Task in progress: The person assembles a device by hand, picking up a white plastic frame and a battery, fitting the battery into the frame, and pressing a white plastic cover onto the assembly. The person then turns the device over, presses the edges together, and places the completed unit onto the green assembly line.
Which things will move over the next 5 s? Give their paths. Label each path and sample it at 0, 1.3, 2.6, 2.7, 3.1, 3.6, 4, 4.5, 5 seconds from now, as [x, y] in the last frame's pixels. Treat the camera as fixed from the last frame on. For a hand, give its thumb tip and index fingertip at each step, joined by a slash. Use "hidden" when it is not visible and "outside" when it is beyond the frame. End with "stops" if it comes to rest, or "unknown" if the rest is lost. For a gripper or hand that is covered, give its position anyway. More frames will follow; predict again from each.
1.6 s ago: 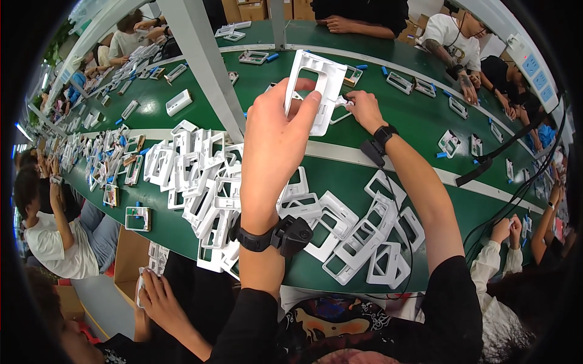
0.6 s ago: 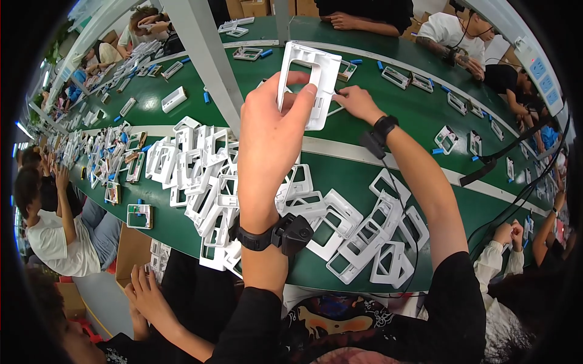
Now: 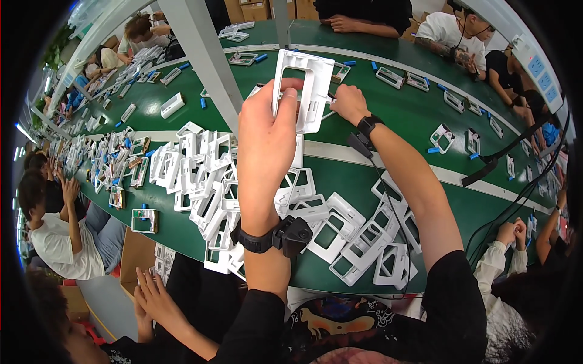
white plastic cover: [303, 91] [380, 105] [374, 97] [374, 97] [365, 98] [390, 109] [392, 103] [406, 110] [388, 116]
white frame with wired blue battery: [329, 106] [396, 151] [396, 149] [395, 148] [387, 147] [403, 164] [417, 164] [431, 174] [454, 155]
left hand: [293, 92]/[295, 87] [401, 142]/[376, 89] [394, 147]/[375, 92] [395, 146]/[376, 93] [384, 138]/[369, 98] [395, 150]/[396, 112] [402, 148]/[403, 109] [419, 157]/[413, 113] [372, 101]/[386, 100]
right hand: [337, 103]/[341, 99] [416, 137]/[418, 113] [415, 136]/[433, 105] [413, 137]/[428, 107] [411, 137]/[416, 111] [434, 154]/[438, 117] [388, 223]/[464, 120] [397, 216]/[465, 128] [415, 190]/[476, 107]

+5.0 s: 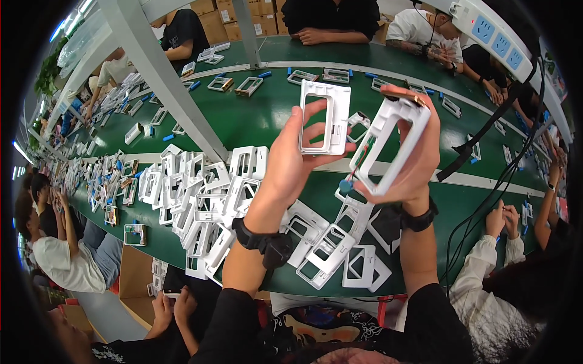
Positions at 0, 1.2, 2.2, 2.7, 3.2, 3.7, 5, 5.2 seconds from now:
white plastic cover: [324, 118] [347, 135] [350, 148] [344, 141] [342, 137] [339, 139] [336, 137] [333, 142]
white frame with wired blue battery: [390, 144] [427, 105] [414, 100] [390, 113] [387, 127] [386, 132] [372, 140] [367, 150]
left hand: [301, 107]/[326, 104] [326, 126]/[352, 122] [331, 127]/[367, 139] [322, 122]/[360, 133] [319, 119]/[352, 122] [317, 116]/[354, 122] [352, 138]/[346, 123] [350, 140]/[344, 124]
right hand: [353, 186]/[409, 89] [388, 110]/[453, 84] [384, 109]/[437, 83] [369, 145]/[400, 76] [371, 164]/[391, 82] [374, 169]/[387, 87] [372, 175]/[372, 94] [370, 181]/[365, 101]

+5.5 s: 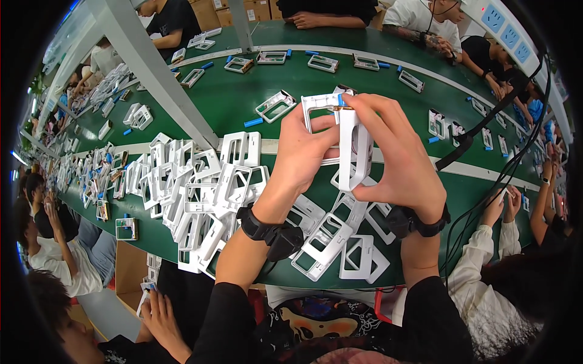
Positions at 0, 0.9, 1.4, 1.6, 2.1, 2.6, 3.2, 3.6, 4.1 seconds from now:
white plastic cover: [323, 123] [329, 125] [332, 127] [330, 126] [333, 130] [334, 134] [330, 134] [334, 133] [337, 131]
white frame with wired blue battery: [353, 147] [361, 142] [365, 143] [362, 141] [362, 143] [362, 145] [361, 147] [366, 144] [365, 142]
left hand: [347, 124]/[338, 103] [353, 138]/[333, 95] [354, 148]/[329, 92] [355, 148]/[329, 91] [359, 149]/[334, 92] [359, 134]/[346, 108] [349, 132]/[341, 110] [350, 136]/[345, 107] [363, 151]/[350, 107]
right hand: [362, 180]/[347, 99] [368, 176]/[357, 92] [368, 175]/[364, 89] [365, 173]/[362, 88] [366, 174]/[359, 90] [368, 179]/[356, 95] [366, 181]/[356, 94] [369, 177]/[361, 93] [369, 175]/[364, 92]

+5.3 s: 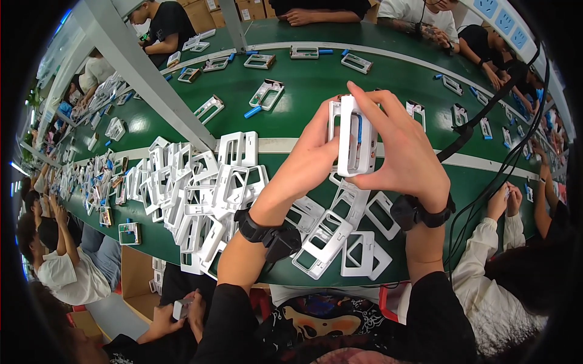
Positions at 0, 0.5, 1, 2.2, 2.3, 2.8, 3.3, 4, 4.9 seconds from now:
white plastic cover: [336, 132] [339, 134] [339, 132] [322, 128] [318, 126] [338, 123] [339, 126] [365, 133] [363, 141]
white frame with wired blue battery: [356, 136] [355, 134] [356, 132] [330, 127] [324, 126] [340, 119] [343, 124] [366, 127] [363, 135]
left hand: [351, 136]/[351, 101] [335, 113]/[350, 99] [334, 109]/[344, 92] [295, 97]/[319, 93] [285, 98]/[314, 91] [320, 119]/[316, 84] [331, 119]/[319, 89] [337, 136]/[334, 104] [366, 145]/[363, 119]
right hand: [359, 170]/[351, 85] [356, 167]/[345, 88] [355, 165]/[344, 87] [313, 168]/[343, 68] [315, 160]/[348, 70] [341, 138]/[341, 94] [339, 134]/[342, 97] [404, 136]/[381, 113] [404, 108]/[378, 120]

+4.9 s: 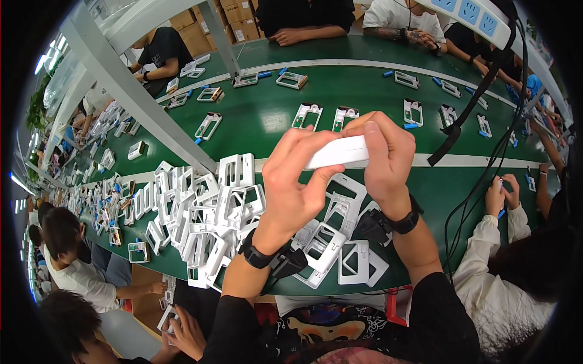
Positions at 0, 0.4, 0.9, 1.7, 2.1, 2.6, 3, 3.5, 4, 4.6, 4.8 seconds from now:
white plastic cover: [337, 155] [311, 142] [353, 150] [335, 148] [344, 156] [336, 144] [333, 146] [348, 138] [320, 126] [282, 123] [282, 123]
white frame with wired blue battery: [337, 149] [310, 139] [354, 145] [336, 145] [345, 153] [337, 142] [333, 146] [348, 138] [320, 126] [282, 123] [282, 123]
white plastic cover: [345, 189] [345, 189] [345, 189] [345, 189] [345, 189] [345, 189] [345, 189] [345, 189] [345, 189] [337, 187] [331, 181]
left hand: [340, 158]/[334, 135] [306, 131]/[305, 123] [343, 166]/[333, 143] [332, 159]/[322, 127] [335, 160]/[331, 129] [316, 141]/[312, 119] [310, 134]/[307, 116] [254, 110]/[252, 97] [257, 118]/[261, 107] [280, 125]/[283, 114] [287, 126]/[291, 116]
right hand: [372, 119]/[351, 133] [354, 110]/[330, 131] [395, 119]/[343, 133] [373, 121]/[343, 128] [367, 121]/[356, 135] [382, 109]/[350, 129] [358, 103]/[347, 126] [361, 120]/[373, 117] [338, 134]/[344, 115] [329, 191]/[332, 166] [328, 183]/[330, 157]

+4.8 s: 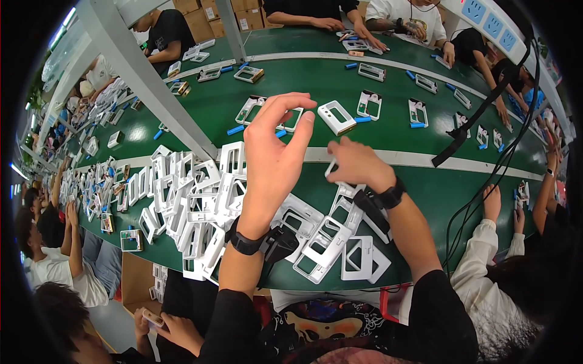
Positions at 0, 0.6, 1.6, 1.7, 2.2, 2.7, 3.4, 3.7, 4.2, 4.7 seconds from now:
white plastic cover: [342, 175] [309, 111] [257, 98] [260, 99] [257, 99] [266, 117] [294, 118] [291, 120] [290, 122] [299, 123]
white frame with wired blue battery: [369, 105] [369, 105] [369, 105] [369, 105] [352, 94] [227, 115] [365, 162] [345, 154] [322, 169] [361, 152]
left hand: [306, 114]/[310, 105] [323, 127]/[299, 80] [267, 106]/[262, 75] [261, 105]/[257, 76] [244, 98]/[245, 77] [279, 103]/[272, 88] [284, 113]/[294, 96] [283, 113]/[299, 96] [299, 113]/[305, 85] [293, 101]/[310, 77]
right hand: [333, 177]/[336, 151] [337, 153]/[340, 109] [351, 123]/[352, 82] [350, 122]/[349, 82] [344, 121]/[343, 84] [335, 151]/[327, 91] [332, 196]/[341, 92] [321, 205]/[356, 90] [310, 215]/[361, 109] [341, 212]/[396, 82]

